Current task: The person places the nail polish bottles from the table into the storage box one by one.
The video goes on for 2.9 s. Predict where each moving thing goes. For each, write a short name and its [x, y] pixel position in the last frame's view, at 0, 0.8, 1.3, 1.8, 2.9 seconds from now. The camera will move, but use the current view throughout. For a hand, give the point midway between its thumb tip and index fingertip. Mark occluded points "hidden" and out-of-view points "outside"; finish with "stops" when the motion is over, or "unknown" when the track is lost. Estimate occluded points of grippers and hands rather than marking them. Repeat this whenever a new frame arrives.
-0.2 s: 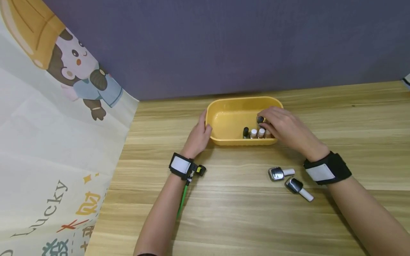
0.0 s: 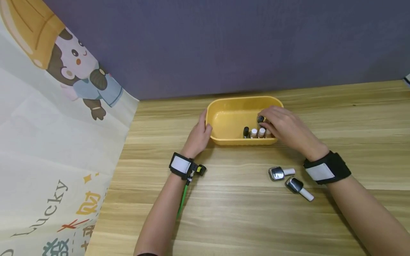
right hand: [264, 122] [263, 122] [264, 120] [264, 121] [272, 114]

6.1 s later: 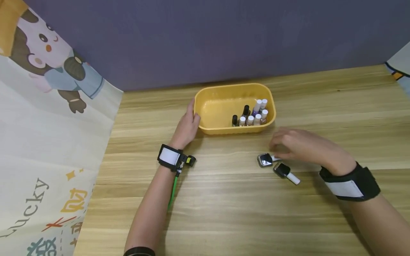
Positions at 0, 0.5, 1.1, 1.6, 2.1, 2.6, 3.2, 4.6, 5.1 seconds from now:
square black nail polish with white cap: [268, 159] [269, 158] [268, 158] [268, 156] [266, 157] [266, 155] [264, 155] [261, 147] [259, 144]
right hand: [276, 155] [278, 159] [279, 159] [278, 157] [275, 155] [274, 153] [272, 153] [270, 147] [270, 144]

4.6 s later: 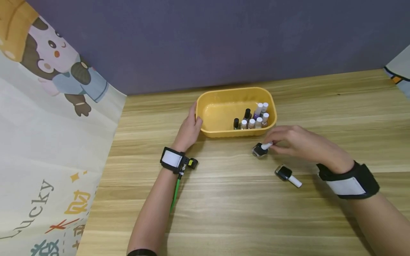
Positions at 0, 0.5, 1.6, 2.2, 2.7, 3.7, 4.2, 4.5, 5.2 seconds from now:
square black nail polish with white cap: [263, 149] [261, 146] [256, 137] [253, 133] [251, 130] [250, 124] [249, 121] [250, 119] [250, 117]
right hand: [271, 149] [271, 146] [267, 138] [263, 133] [262, 130] [260, 125] [261, 122] [261, 120] [262, 117]

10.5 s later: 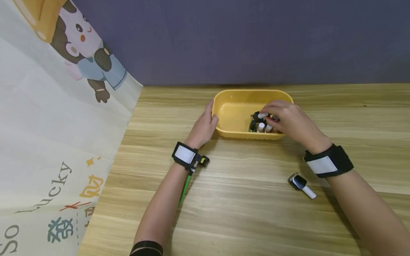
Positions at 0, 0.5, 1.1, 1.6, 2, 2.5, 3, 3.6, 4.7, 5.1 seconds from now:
right hand: [266, 117] [266, 117] [265, 117] [266, 116] [266, 117] [270, 114] [276, 119] [281, 127] [285, 139] [285, 141]

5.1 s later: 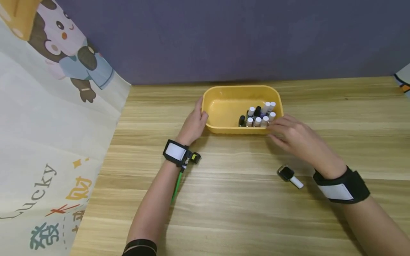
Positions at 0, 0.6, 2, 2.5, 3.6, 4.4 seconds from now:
square black nail polish with white cap: [290, 176] [290, 176] [290, 176] [290, 176] [286, 168] [286, 167]
right hand: [272, 135] [275, 142] [282, 165] [285, 173] [290, 170] [293, 172]

